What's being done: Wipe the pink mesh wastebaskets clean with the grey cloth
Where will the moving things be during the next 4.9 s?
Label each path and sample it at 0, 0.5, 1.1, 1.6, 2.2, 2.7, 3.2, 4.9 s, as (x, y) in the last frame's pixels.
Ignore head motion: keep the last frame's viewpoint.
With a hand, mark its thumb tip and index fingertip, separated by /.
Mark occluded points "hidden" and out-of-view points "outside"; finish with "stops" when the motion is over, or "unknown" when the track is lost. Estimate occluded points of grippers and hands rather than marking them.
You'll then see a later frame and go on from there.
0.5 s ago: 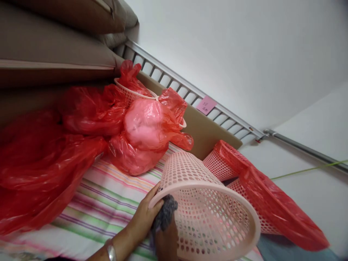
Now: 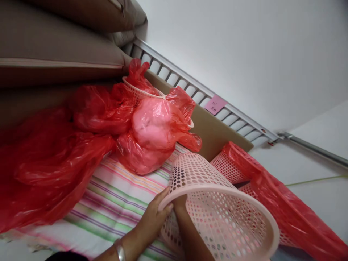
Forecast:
pink mesh wastebasket: (212, 206) (213, 205) (218, 215) (219, 208) (210, 208) (212, 206) (210, 203) (213, 208)
grey cloth: (177, 195) (180, 180) (179, 214) (175, 215) (170, 215) (177, 182) (178, 176) hidden
left hand: (173, 203)/(172, 186) (175, 204)/(173, 184) (176, 218)/(175, 201) (177, 216)/(174, 195) (170, 204)/(170, 188) (173, 207)/(171, 188) (170, 200)/(167, 182) (173, 211)/(176, 199)

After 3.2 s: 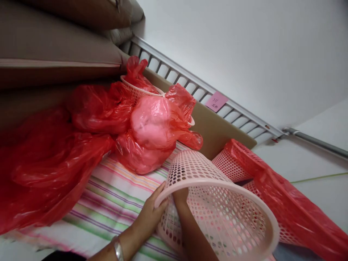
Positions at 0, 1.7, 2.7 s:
left hand: (170, 200)/(167, 181) (173, 211)/(176, 199) (171, 200)/(170, 184)

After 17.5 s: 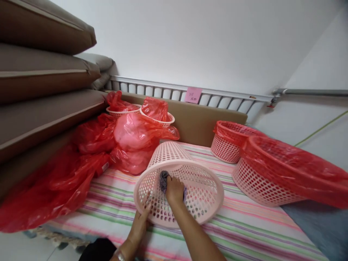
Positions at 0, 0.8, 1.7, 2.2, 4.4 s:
pink mesh wastebasket: (177, 184) (182, 183) (172, 180) (170, 182) (168, 183)
grey cloth: (165, 181) (182, 200) (190, 194) (169, 182) (172, 193)
right hand: (171, 184)/(169, 180) (225, 200)/(230, 190) (195, 208)/(190, 197) (198, 211)/(194, 194) (201, 216)/(201, 192)

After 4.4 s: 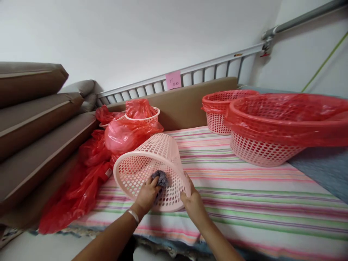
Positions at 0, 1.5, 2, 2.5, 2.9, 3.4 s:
pink mesh wastebasket: (154, 172) (150, 175) (163, 174) (164, 167) (166, 166) (173, 164)
grey cloth: (160, 180) (139, 188) (139, 188) (148, 191) (156, 185) (171, 189)
left hand: (158, 190)/(163, 188) (118, 196)/(110, 189) (139, 195)/(144, 187) (143, 194)/(142, 172) (144, 189)/(145, 169) (153, 195)/(153, 174)

